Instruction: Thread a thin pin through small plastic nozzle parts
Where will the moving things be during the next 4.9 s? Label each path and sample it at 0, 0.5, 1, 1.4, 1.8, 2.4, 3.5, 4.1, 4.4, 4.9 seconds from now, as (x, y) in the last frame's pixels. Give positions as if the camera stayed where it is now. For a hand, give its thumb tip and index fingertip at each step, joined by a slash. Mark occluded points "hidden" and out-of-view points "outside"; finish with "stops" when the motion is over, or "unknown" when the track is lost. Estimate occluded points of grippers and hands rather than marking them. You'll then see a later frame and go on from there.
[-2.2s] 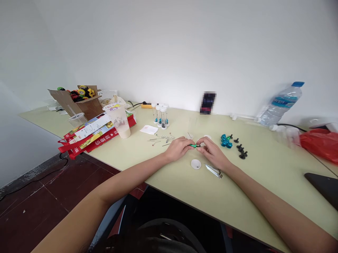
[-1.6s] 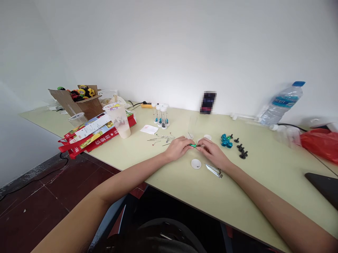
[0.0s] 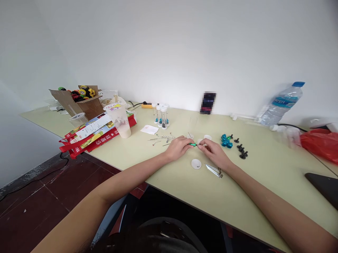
right hand: (199, 146)/(200, 147) (198, 147)/(199, 146) (199, 147)/(199, 150) (203, 144)/(198, 144) (201, 144)/(200, 152) (202, 144)/(199, 143) (206, 142)/(201, 146) (203, 144)/(201, 150) (201, 144)/(200, 151) (203, 143)/(198, 140)

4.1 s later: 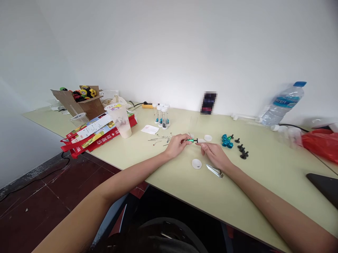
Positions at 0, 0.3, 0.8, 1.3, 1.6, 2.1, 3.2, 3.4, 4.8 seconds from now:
right hand: (203, 143)/(201, 150) (202, 144)/(200, 151) (203, 143)/(198, 140) (203, 144)/(197, 145) (203, 144)/(199, 149) (204, 144)/(198, 146) (206, 142)/(199, 145) (207, 141)/(200, 146) (206, 141)/(200, 149)

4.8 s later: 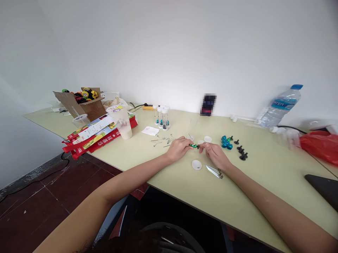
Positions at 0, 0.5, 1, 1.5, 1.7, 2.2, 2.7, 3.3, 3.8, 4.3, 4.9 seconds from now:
right hand: (206, 143)/(200, 151) (206, 144)/(198, 145) (205, 145)/(197, 142) (204, 145)/(199, 151) (205, 144)/(198, 144) (204, 146)/(197, 142) (204, 146)/(196, 141) (198, 149)/(196, 147) (203, 145)/(199, 149) (205, 145)/(202, 152) (205, 144)/(199, 149)

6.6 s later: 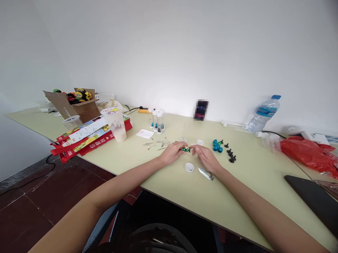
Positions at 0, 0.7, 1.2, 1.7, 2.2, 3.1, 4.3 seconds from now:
green and black nozzle with pin: (186, 150) (186, 149) (186, 149) (186, 149) (186, 149) (192, 145) (188, 152)
left hand: (184, 151)/(188, 147) (184, 150)/(187, 147) (185, 150)/(188, 148) (184, 150)/(187, 147) (184, 150)/(187, 146) (186, 148)/(186, 146) (191, 157)/(189, 155)
right hand: (196, 147)/(192, 152) (196, 147)/(191, 152) (196, 147)/(191, 151) (196, 147)/(192, 153) (196, 147)/(191, 155) (196, 146)/(194, 151) (203, 142)/(198, 140)

